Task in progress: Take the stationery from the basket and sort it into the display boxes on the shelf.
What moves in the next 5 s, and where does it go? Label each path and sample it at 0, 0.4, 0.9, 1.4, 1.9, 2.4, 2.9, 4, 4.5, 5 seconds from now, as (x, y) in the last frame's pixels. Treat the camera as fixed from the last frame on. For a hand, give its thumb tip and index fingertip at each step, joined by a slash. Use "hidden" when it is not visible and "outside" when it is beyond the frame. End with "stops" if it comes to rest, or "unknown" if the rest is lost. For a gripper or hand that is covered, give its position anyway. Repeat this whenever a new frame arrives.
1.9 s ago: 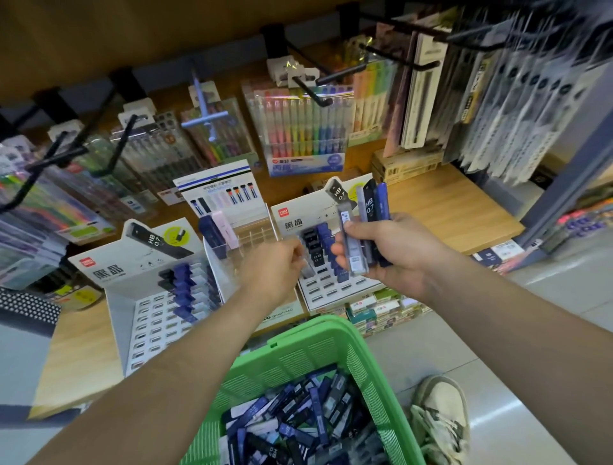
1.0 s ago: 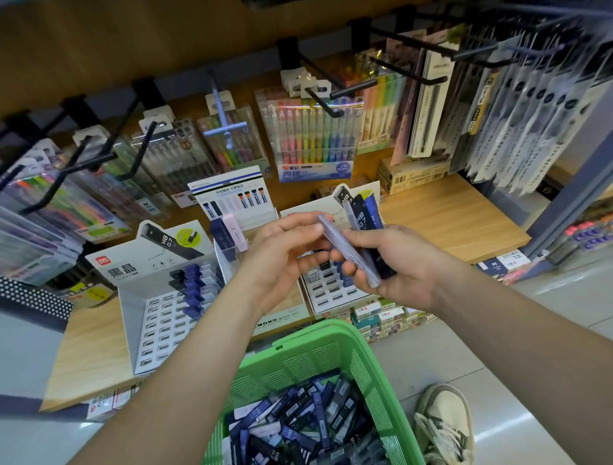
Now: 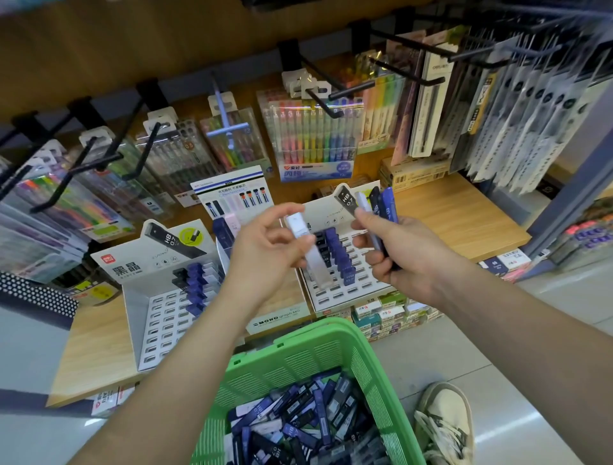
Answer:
pale grey lead refill case: (308, 248) (308, 263) (159, 284) (166, 285) (167, 283) (165, 288) (169, 283) hidden hidden hidden
black HB lead refill case: (379, 213) (390, 228) (297, 262) (269, 268) (267, 271) (263, 271) (261, 276) (148, 282) (171, 293) (178, 296)
pale grey lead refill case: (369, 216) (377, 230) (286, 271) (256, 275) (251, 278) (246, 279) (243, 280) (252, 285) (245, 286) (243, 287)
blue HB lead refill case: (391, 211) (402, 217) (302, 252) (274, 260) (271, 262) (266, 263) (264, 266) (270, 273) (264, 275) (261, 277)
left hand: (313, 238)/(307, 209) (300, 253)/(295, 244) (132, 262)/(144, 258) (147, 278)/(156, 272) (155, 278)/(158, 277) (146, 280)/(156, 273) (153, 278)/(168, 271) (138, 255)/(144, 252) (162, 285)/(162, 280) (177, 287)/(171, 281)
right hand: (352, 213)/(349, 227) (363, 225)/(363, 231) (281, 272)/(278, 275) (249, 276)/(253, 283) (248, 284)/(249, 286) (243, 285)/(243, 290) (239, 286)/(238, 292) (256, 294)/(249, 300) (248, 297)/(243, 300) (245, 300)/(240, 303)

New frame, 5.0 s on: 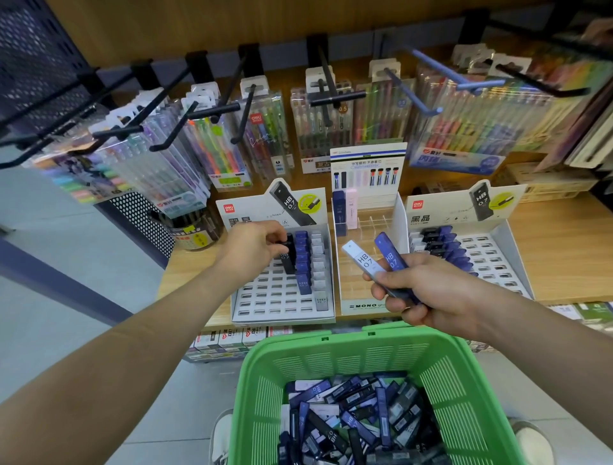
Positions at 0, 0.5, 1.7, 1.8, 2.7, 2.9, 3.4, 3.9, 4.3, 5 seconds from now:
pale grey lead refill case: (371, 266) (371, 265) (282, 255) (279, 271) (272, 251) (274, 249) (274, 254) hidden hidden (271, 248)
blue HB lead refill case: (394, 259) (395, 258) (403, 264) (404, 270) (380, 281) (383, 280) (380, 279) (372, 274) (291, 278) (302, 288)
left hand: (287, 250)/(284, 243) (288, 245)/(286, 241) (275, 237)/(282, 236) (278, 256)/(281, 251) (263, 243)/(265, 240) (265, 242)/(269, 238) (268, 243)/(274, 241) (361, 246)/(360, 243) (288, 267)/(284, 263) (299, 282)/(293, 273)
right hand: (371, 279)/(363, 281) (372, 279)/(363, 281) (391, 250)/(376, 259) (390, 254)/(371, 264) (374, 273)/(364, 261) (376, 273)/(367, 261) (371, 276)/(363, 267) (362, 275)/(361, 262) (365, 311)/(354, 308) (333, 317)/(332, 306)

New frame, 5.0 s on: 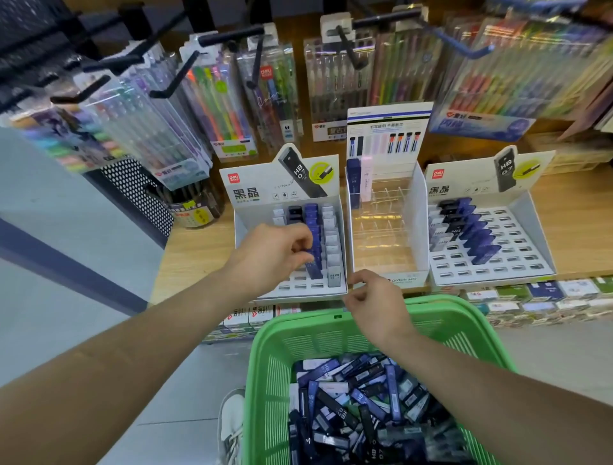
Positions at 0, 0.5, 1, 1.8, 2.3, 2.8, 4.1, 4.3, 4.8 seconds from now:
blue HB lead refill case: hidden hidden hidden hidden (356, 436) (394, 445) (398, 336) (389, 328) (272, 248)
black HB lead refill case: hidden hidden hidden (353, 391) (360, 372) (397, 360) (441, 340) (425, 325) (413, 265)
blue HB lead refill case: hidden hidden hidden hidden (392, 368) (424, 349) (462, 303) (436, 288) (414, 239)
blue HB lead refill case: hidden hidden hidden hidden hidden hidden (485, 393) (465, 371) (438, 304)
blue HB lead refill case: hidden hidden hidden hidden hidden hidden (513, 416) (491, 385) (461, 309)
left hand: (312, 257)/(306, 247) (335, 263)/(338, 265) (331, 409)/(310, 363) (350, 397)/(338, 382) (364, 383)/(365, 387) (399, 369)/(407, 395) (405, 255)/(382, 276) (390, 275)/(365, 281) (255, 236)/(260, 231)
right hand: (347, 294)/(345, 283) (385, 335)/(373, 331) (398, 399)/(397, 354) (378, 417)/(378, 385) (384, 378)/(390, 374) (407, 349)/(409, 343) (400, 331)/(404, 307) (384, 318)/(385, 286) (379, 263)/(381, 250)

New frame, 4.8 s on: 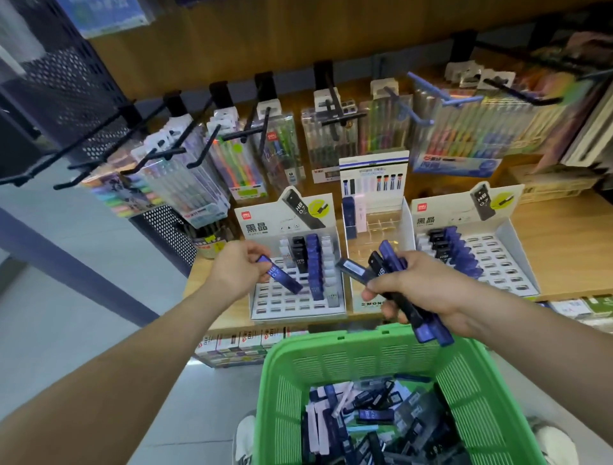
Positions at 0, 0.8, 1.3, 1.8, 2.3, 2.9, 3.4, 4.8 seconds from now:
blue HB lead refill case: (280, 275) (312, 294) (316, 296) stops
black HB lead refill case: (395, 288) (385, 282) (379, 288) (377, 280) (375, 285) (421, 259) (461, 237) (384, 235)
black and blue MONO lead case: (357, 271) (351, 266) (345, 272) (338, 278) (341, 269) (340, 228) (373, 207) (373, 209)
blue HB lead refill case: (395, 266) (385, 259) (380, 263) (379, 256) (377, 259) (432, 250) (474, 224) (425, 236)
blue HB lead refill case: (417, 321) (403, 315) (398, 321) (392, 317) (391, 319) (429, 293) (471, 282) (454, 298)
blue HB lead refill case: (436, 325) (420, 318) (416, 324) (409, 320) (408, 323) (452, 303) (494, 292) (471, 302)
left hand: (265, 265)/(269, 261) (309, 287)/(307, 275) (315, 292)/(307, 287) (330, 283)/(339, 267) (343, 284)/(342, 239) (326, 216)/(330, 206) (369, 199)/(370, 193) (358, 226)/(361, 220)
right hand: (365, 286)/(369, 276) (361, 281)/(363, 277) (352, 286)/(358, 279) (342, 266)/(344, 271) (340, 276)/(347, 274) (401, 245)/(396, 249) (441, 222)/(440, 229) (396, 222)/(395, 241)

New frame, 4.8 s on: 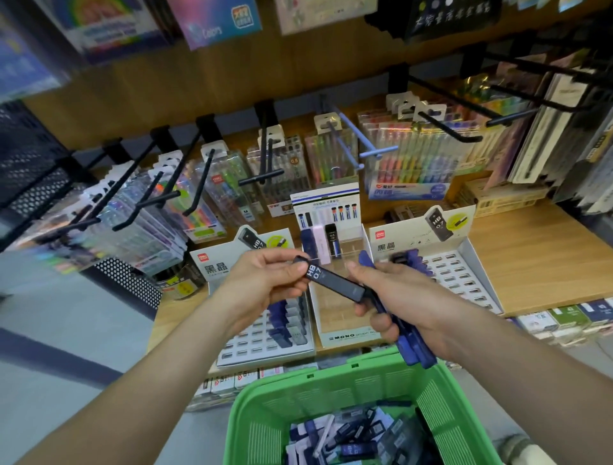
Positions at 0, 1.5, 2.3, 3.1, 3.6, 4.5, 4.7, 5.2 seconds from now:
black HB lead refill case: (330, 279) (263, 300) hidden (262, 305) stops
blue HB lead refill case: (372, 276) (333, 280) (304, 304) (238, 308) (230, 293) (235, 289) stops
blue HB lead refill case: (403, 342) hidden hidden (361, 311) (350, 303) (341, 301) (324, 307) (307, 301)
blue HB lead refill case: (420, 346) (384, 332) (382, 348) (387, 335) (383, 342) (378, 342) (370, 349) (371, 343)
left hand: (306, 270)/(310, 261) (255, 298)/(258, 288) (272, 283)/(270, 284) (225, 295)/(228, 298) (221, 284)/(225, 284) (221, 280)/(230, 278) (253, 274)/(262, 273) (277, 278)/(275, 285)
right hand: (342, 265)/(343, 283) (332, 286)/(327, 283) (309, 293)/(297, 301) (333, 298)/(327, 289) (325, 280)/(315, 275) (323, 278)/(315, 280) (308, 281)/(293, 298) (300, 282)/(294, 296)

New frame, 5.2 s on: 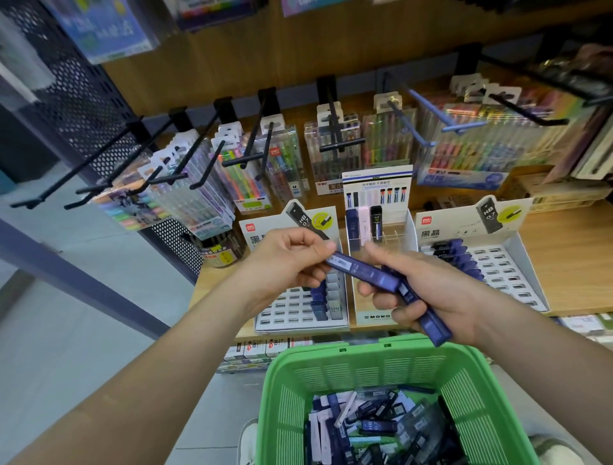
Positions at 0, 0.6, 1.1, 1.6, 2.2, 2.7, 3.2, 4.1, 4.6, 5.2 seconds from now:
blue HB lead refill case: (362, 271) (374, 259) (336, 260) (274, 263) (277, 267) hidden hidden (278, 267) stops
blue HB lead refill case: (426, 316) (416, 312) (410, 315) (404, 304) (398, 301) (365, 283) (336, 274) (273, 277) (277, 274) (277, 272)
left hand: (335, 247)/(331, 254) (387, 299)/(367, 294) (308, 251)/(311, 245) (265, 254)/(266, 249) (266, 260)/(269, 254) (291, 252)/(297, 255) (312, 260)/(318, 254) (266, 267)/(272, 262) (270, 262)/(273, 262) (335, 393)/(339, 389)
right hand: (361, 251)/(347, 266) (374, 253)/(355, 256) (362, 265)/(354, 269) (374, 275)/(371, 263) (371, 267)/(362, 264) (377, 263)/(377, 258) (357, 294)/(357, 283) (375, 314)/(364, 299) (388, 309)/(376, 307) (443, 423)/(431, 400)

